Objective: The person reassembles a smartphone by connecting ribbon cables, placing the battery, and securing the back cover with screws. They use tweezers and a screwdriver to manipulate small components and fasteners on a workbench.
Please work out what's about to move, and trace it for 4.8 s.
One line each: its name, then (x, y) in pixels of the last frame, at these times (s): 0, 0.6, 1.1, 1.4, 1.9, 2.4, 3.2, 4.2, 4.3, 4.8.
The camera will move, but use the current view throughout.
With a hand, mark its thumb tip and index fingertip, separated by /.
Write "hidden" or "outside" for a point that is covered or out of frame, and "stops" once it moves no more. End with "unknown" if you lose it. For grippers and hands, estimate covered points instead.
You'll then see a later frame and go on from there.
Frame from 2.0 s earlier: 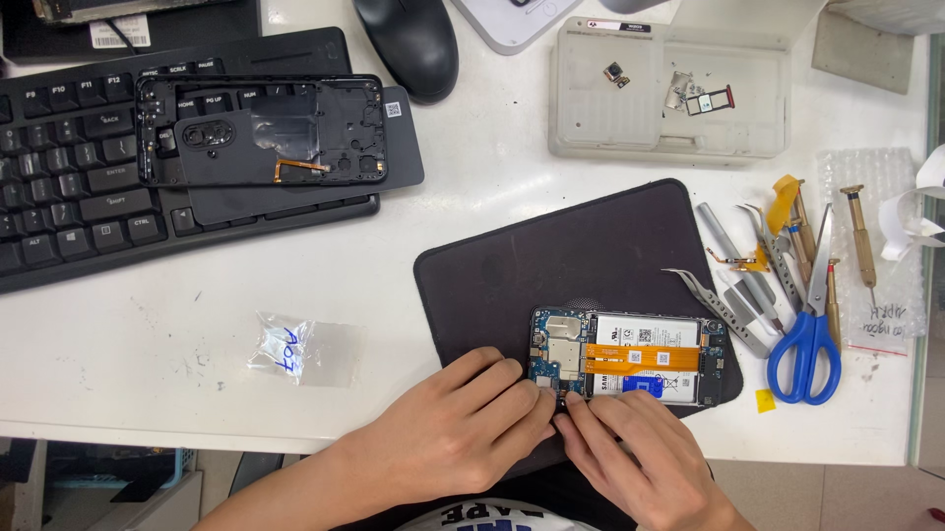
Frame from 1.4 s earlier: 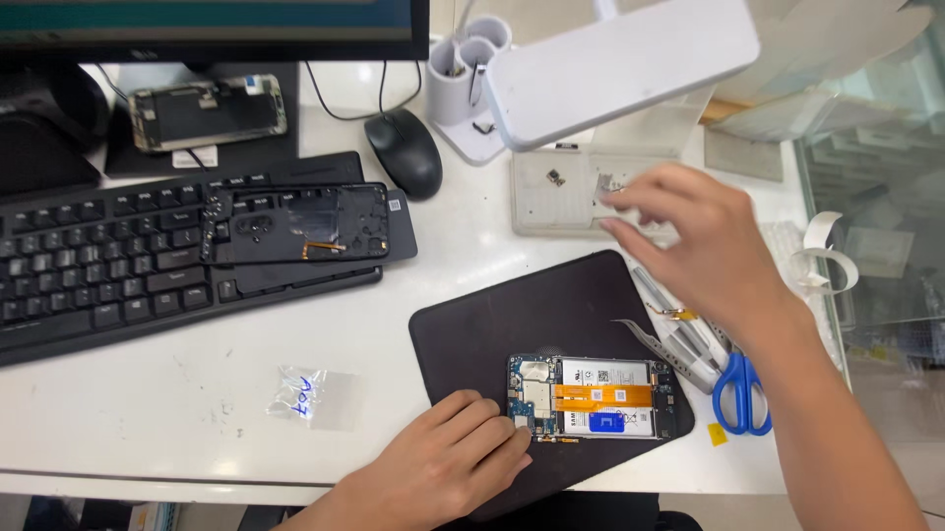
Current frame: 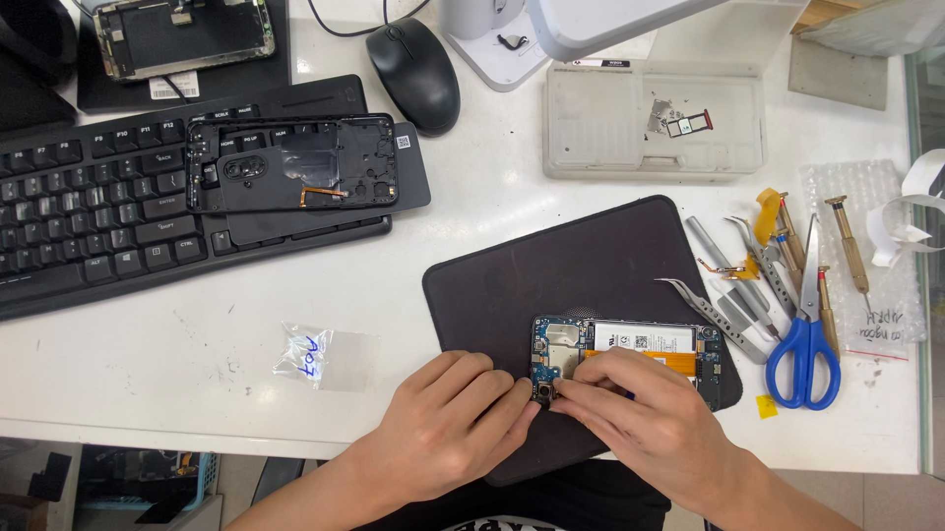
left hand: (532, 411)/(526, 387) (536, 419)/(534, 381) (530, 421)/(537, 379) (525, 421)/(534, 381) (523, 419)/(533, 387) (533, 416)/(534, 379) (522, 423)/(537, 394) (546, 420)/(561, 399) (564, 415)/(565, 374) (542, 429)/(560, 351)
right hand: (560, 416)/(560, 385) (565, 413)/(561, 382) (560, 424)/(558, 401) (559, 422)/(562, 394) (534, 429)/(555, 391) (541, 430)/(554, 392) (678, 387)/(685, 369) (624, 418)/(632, 395) (609, 413)/(619, 381) (619, 431)/(622, 357)

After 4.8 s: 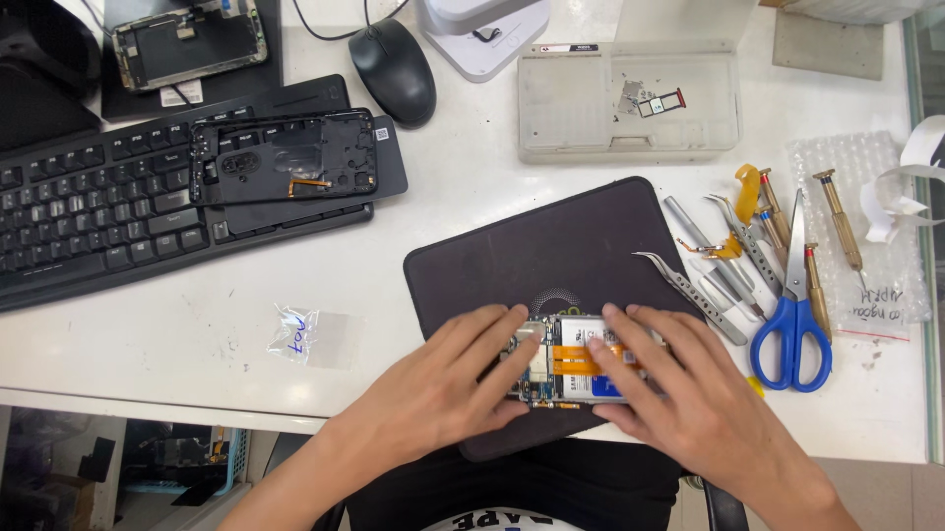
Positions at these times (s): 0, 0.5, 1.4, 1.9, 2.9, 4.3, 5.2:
open smartphone body with battery and orange ribbon cable: (598, 358) (577, 368) (566, 351) (576, 350) (580, 360) (588, 361) (587, 364)
left hand: (518, 412)/(531, 334) (520, 405)/(518, 317) (508, 380)/(520, 357) (506, 384)/(530, 360) (478, 428)/(513, 402) (528, 397)/(546, 389) (528, 407)/(550, 395)
right hand: (600, 416)/(597, 341) (577, 420)/(571, 389) (583, 398)/(556, 358) (592, 396)/(573, 361) (558, 389)/(545, 381) (579, 408)/(573, 392) (588, 414)/(582, 398)

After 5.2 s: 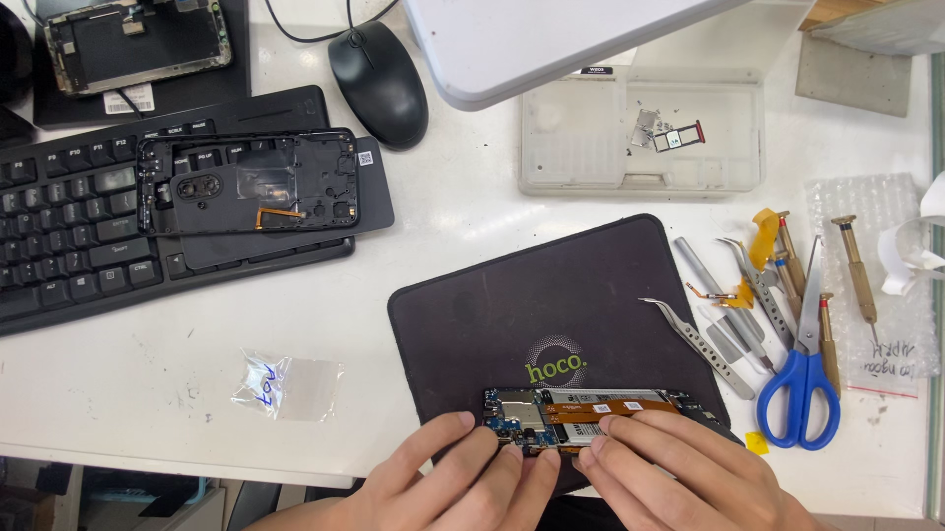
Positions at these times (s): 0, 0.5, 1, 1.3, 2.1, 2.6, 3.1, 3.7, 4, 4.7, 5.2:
open smartphone body with battery and orange ribbon cable: (594, 420) (593, 422) (592, 419) (592, 419) (594, 418) (595, 420) (594, 420) (595, 420) (592, 423) (577, 399) (582, 393)
left hand: (529, 468)/(554, 461) (538, 460)/(562, 461) (541, 458)/(565, 458) (538, 460)/(565, 459) (537, 455)/(552, 455) (515, 463)/(548, 454) (504, 447)/(537, 457) (493, 442)/(535, 456) (509, 458)/(525, 478) (505, 481)/(484, 400) (513, 461)/(531, 360)
right hand: (592, 472)/(587, 459) (597, 469)/(583, 454) (587, 468)/(592, 450) (591, 469)/(598, 450) (598, 472)/(595, 453) (585, 468)/(590, 452) (568, 461)/(562, 456) (624, 481)/(595, 412) (608, 485)/(579, 395) (579, 469)/(575, 356) (551, 454)/(563, 374)

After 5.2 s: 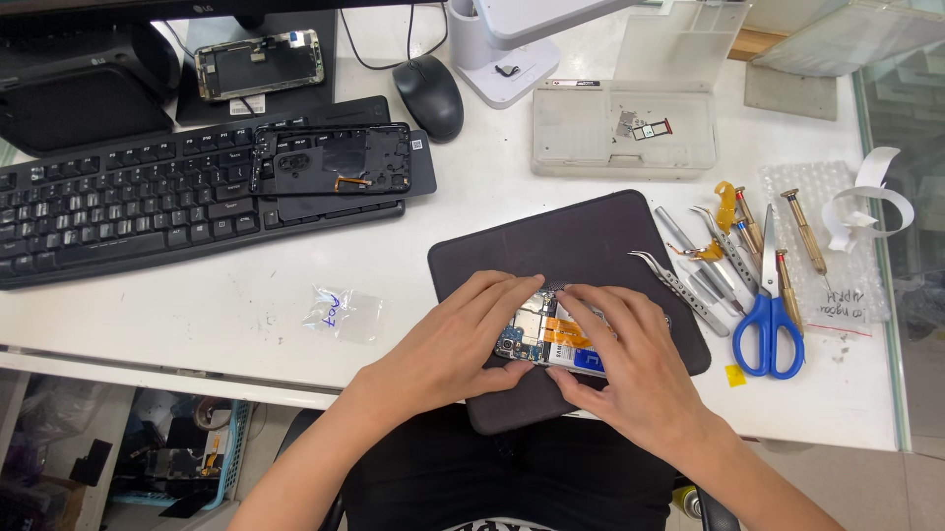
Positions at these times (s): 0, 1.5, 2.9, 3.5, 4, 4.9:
black phone midframe: (332, 159) (332, 159) (484, 305) (625, 299) (586, 329) (580, 332)
dark grey phone back cover: (354, 168) (354, 168) (502, 232) (488, 251) (473, 232) (477, 234)
left hand: (521, 371)/(536, 275) (517, 369)/(532, 271) (494, 388)/(498, 225) (512, 312)/(451, 224) (447, 289)/(423, 223) (515, 373)/(540, 272)
right hand: (553, 376)/(561, 297) (543, 369)/(550, 288) (594, 417)/(625, 299) (676, 378)/(704, 269) (642, 389)/(651, 293) (635, 392)/(636, 294)

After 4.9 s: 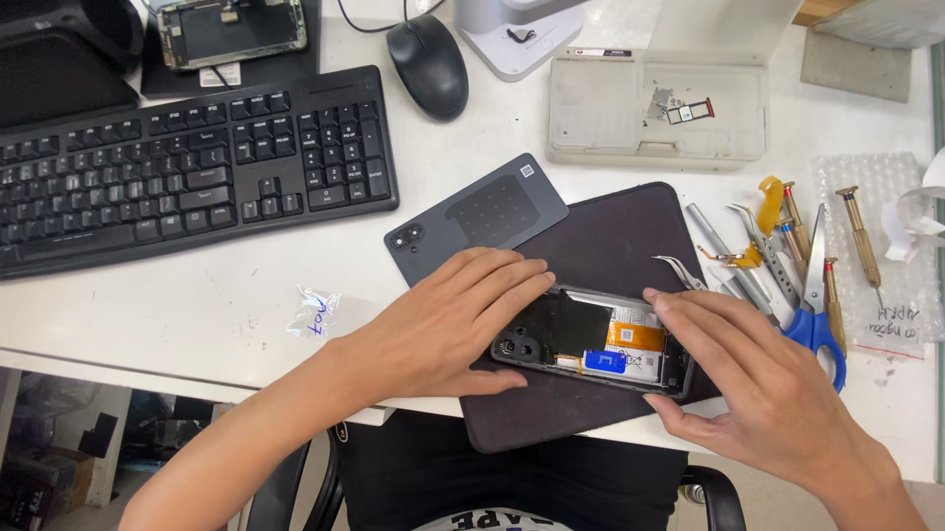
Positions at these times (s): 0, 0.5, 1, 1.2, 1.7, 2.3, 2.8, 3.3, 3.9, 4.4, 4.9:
open smartphone body with battery and orange ribbon cable: (595, 341) (600, 338) (603, 330) (585, 329) (552, 333) (548, 359) (574, 358) (584, 351) stops
black phone midframe: (591, 339) (597, 336) (598, 327) (585, 324) (597, 341) (557, 349) (562, 313) (576, 319) stops
left hand: (516, 386)/(546, 276) (513, 373)/(535, 277) (596, 472)/(545, 344) (573, 496)/(532, 324) (567, 432)/(525, 309) (484, 402)/(492, 292) (571, 325)/(581, 297) (568, 334)/(570, 329) (569, 345)/(583, 323) (563, 351)/(589, 327) (571, 357)/(590, 329)
right hand: (649, 405)/(657, 300) (644, 401)/(658, 292) (599, 397)/(679, 310) (552, 442)/(652, 359) (648, 393)/(644, 296) (630, 400)/(600, 295) (651, 321)/(600, 236) (635, 336)/(589, 251) stops

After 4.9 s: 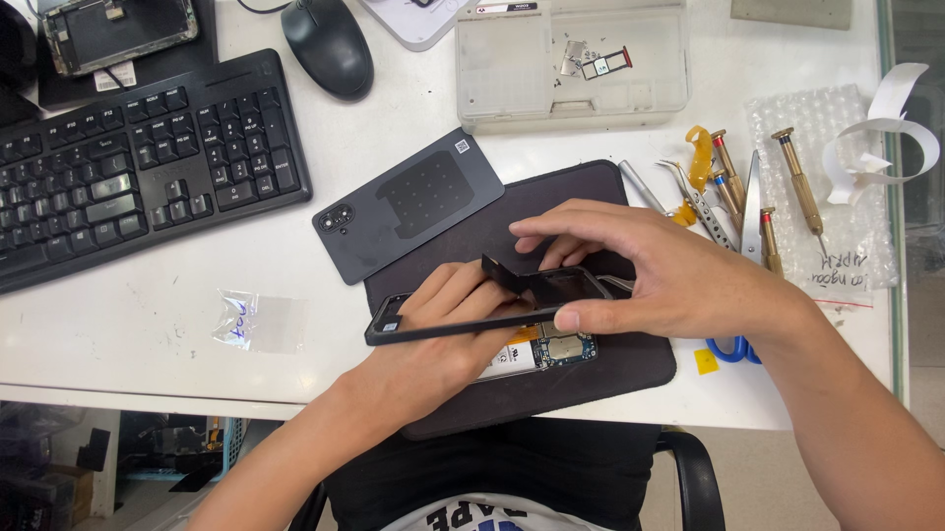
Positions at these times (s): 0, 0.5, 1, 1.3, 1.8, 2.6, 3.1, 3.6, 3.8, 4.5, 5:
open smartphone body with battery and orange ribbon cable: (512, 339) (511, 344) (509, 342) (509, 342) (509, 343) (488, 346) (478, 353) (491, 381) (494, 390) (479, 378) (484, 397)
black phone midframe: (489, 307) (486, 322) (484, 319) (485, 320) (484, 320) (497, 347) (483, 353) (494, 380) (497, 390) (483, 380) (490, 400)
left hand: (505, 344)/(521, 314) (488, 352)/(508, 316) (487, 355)/(510, 321) (483, 355)/(503, 323) (491, 352)/(516, 315) (454, 499)/(465, 459) (460, 419)/(437, 313) (465, 447)/(465, 368) (465, 435)/(467, 377) (427, 421)/(443, 343) (401, 399)/(411, 359)
right hand: (551, 326)/(519, 237) (550, 329)/(510, 241) (548, 331)/(514, 243) (550, 331)/(516, 247) (549, 333)/(515, 246) (564, 398)/(521, 291) (547, 401)/(516, 308) (547, 443)/(523, 345) (551, 444)/(527, 356) (556, 408)/(522, 351) (606, 371)/(562, 339)

